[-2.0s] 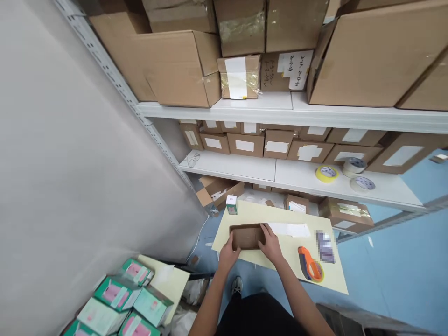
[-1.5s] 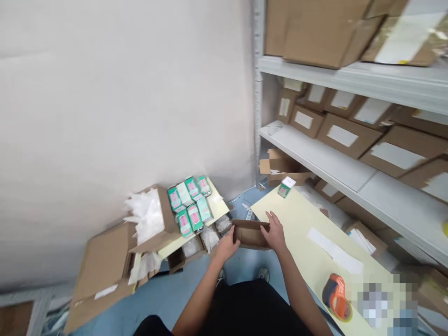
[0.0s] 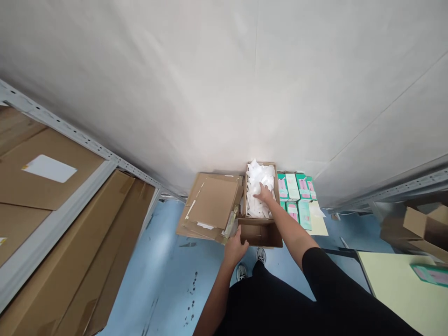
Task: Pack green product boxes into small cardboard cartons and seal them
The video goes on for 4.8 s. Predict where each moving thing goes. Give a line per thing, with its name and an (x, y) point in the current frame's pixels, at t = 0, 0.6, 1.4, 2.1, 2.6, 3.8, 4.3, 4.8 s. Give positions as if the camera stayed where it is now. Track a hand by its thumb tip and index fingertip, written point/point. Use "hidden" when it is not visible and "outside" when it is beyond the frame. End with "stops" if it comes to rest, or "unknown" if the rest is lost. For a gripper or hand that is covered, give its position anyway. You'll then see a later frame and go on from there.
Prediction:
small brown cardboard carton: (260, 234) (259, 239) (273, 251) outside outside outside outside outside
green product box: (432, 274) (432, 274) (432, 274) (432, 274) (432, 274) (424, 249) outside outside
white plastic padding piece: hidden (259, 199) (272, 241) outside outside outside hidden hidden
left hand: (244, 241)/(239, 225) (243, 243)/(238, 225) (261, 257)/(256, 236) (401, 316)/(399, 287) outside outside outside outside
right hand: (254, 196)/(260, 184) (261, 197)/(261, 198) (274, 255)/(273, 248) outside outside outside outside outside

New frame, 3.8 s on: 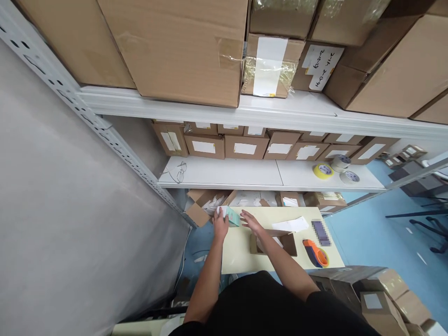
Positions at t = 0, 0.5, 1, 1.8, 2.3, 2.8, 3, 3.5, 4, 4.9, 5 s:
small brown cardboard carton: (276, 244) (276, 244) (280, 246) (284, 246) (296, 297) outside outside hidden outside outside hidden
green product box: (229, 217) (273, 232) (275, 240) (276, 244) (283, 286) outside outside outside outside outside outside
left hand: (227, 214)/(221, 207) (260, 233)/(256, 223) (267, 244)/(266, 233) (271, 255)/(273, 257) (293, 328)/(291, 320) outside outside unknown
right hand: (242, 213)/(241, 209) (291, 230)/(290, 223) (296, 238)/(298, 228) (304, 252)/(302, 236) (313, 291)/(302, 271) outside outside unknown

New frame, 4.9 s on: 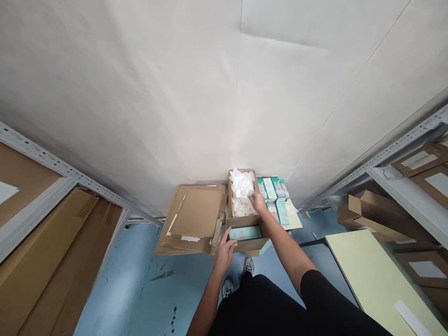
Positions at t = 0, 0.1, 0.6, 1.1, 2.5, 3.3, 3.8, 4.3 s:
small brown cardboard carton: (246, 235) (246, 236) (251, 245) (316, 255) (407, 283) (399, 280) stops
green product box: (245, 233) (246, 234) (246, 240) (309, 255) (400, 282) hidden hidden hidden
white plastic padding piece: (243, 204) (244, 205) (262, 228) (315, 252) (410, 282) stops
left hand: (234, 243)/(238, 245) (234, 244)/(238, 245) (241, 249)/(245, 250) (297, 259)/(297, 260) (383, 265)/(381, 267) (381, 266)/(391, 270) (382, 266)/(392, 267) (380, 266)/(400, 265)
right hand: (250, 196)/(250, 198) (251, 196)/(251, 199) (254, 237)/(250, 230) (332, 262)/(332, 247) (414, 317)/(440, 328) (394, 296)/(402, 297) (395, 296)/(402, 299) (391, 296)/(421, 306)

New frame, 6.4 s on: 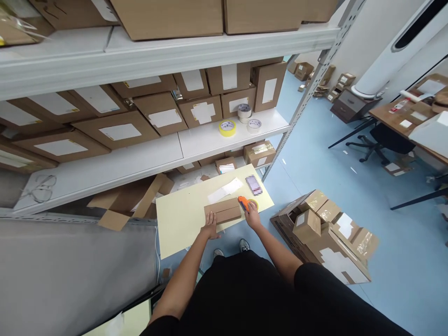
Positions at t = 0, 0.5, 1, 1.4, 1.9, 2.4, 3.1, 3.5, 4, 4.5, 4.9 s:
orange and blue tape dispenser: (247, 204) (246, 203) (248, 200) (229, 208) (234, 210) (237, 215) (233, 212) (235, 207) (229, 203) (230, 202) (226, 202)
left hand: (221, 237)/(214, 215) (223, 236)/(215, 215) (223, 236)/(217, 215) (223, 236)/(216, 215) (216, 210)/(217, 206) (230, 211)/(231, 211) (221, 207)/(224, 209) (215, 205)/(216, 206) (211, 208)/(212, 208) stops
right hand: (246, 211)/(245, 201) (245, 213)/(245, 206) (247, 206)/(248, 202) (230, 212)/(230, 210) (234, 217)/(233, 213) (237, 224)/(237, 218) (236, 219)/(235, 214) (238, 211)/(236, 208) (232, 208)/(231, 205) (231, 206)/(233, 205) (227, 207)/(228, 202)

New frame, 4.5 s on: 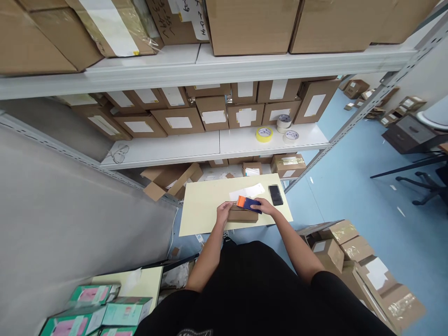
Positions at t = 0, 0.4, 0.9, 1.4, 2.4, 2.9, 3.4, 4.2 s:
orange and blue tape dispenser: (249, 203) (245, 203) (246, 207) (239, 209) (239, 207) (238, 207) (248, 210) (272, 211)
left hand: (233, 203)/(233, 203) (231, 201)/(231, 202) (232, 205)/(231, 205) (216, 208)/(215, 211) unknown
right hand: (251, 207)/(252, 206) (247, 206)/(248, 202) (250, 211)/(252, 210) (243, 211)/(244, 208) (242, 211)/(243, 208) (238, 209)/(244, 208) (246, 210)/(254, 208) (270, 211)/(278, 211)

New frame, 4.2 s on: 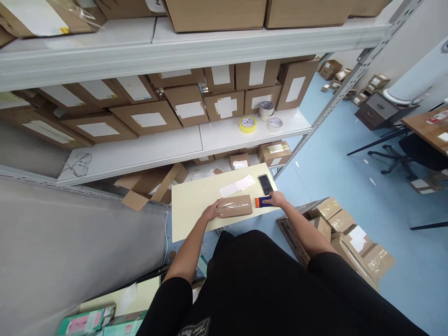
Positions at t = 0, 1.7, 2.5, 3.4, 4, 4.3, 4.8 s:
small brown cardboard carton: (234, 206) (228, 213) (229, 210) (227, 213) (232, 207) (216, 210) (218, 212)
orange and blue tape dispenser: (264, 202) (227, 208) (259, 207) (225, 208) (263, 202) (226, 204) (223, 206)
left hand: (221, 215)/(222, 198) (218, 209)/(218, 206) (217, 207)/(220, 207) (213, 206)/(213, 206) (218, 205)/(219, 205) (199, 204)/(199, 204) (205, 206)/(208, 207)
right hand: (263, 202)/(270, 201) (224, 207)/(232, 202) (257, 206)/(266, 206) (223, 208)/(231, 204) (263, 202)/(269, 202) (227, 204)/(235, 202) (226, 202)/(230, 197)

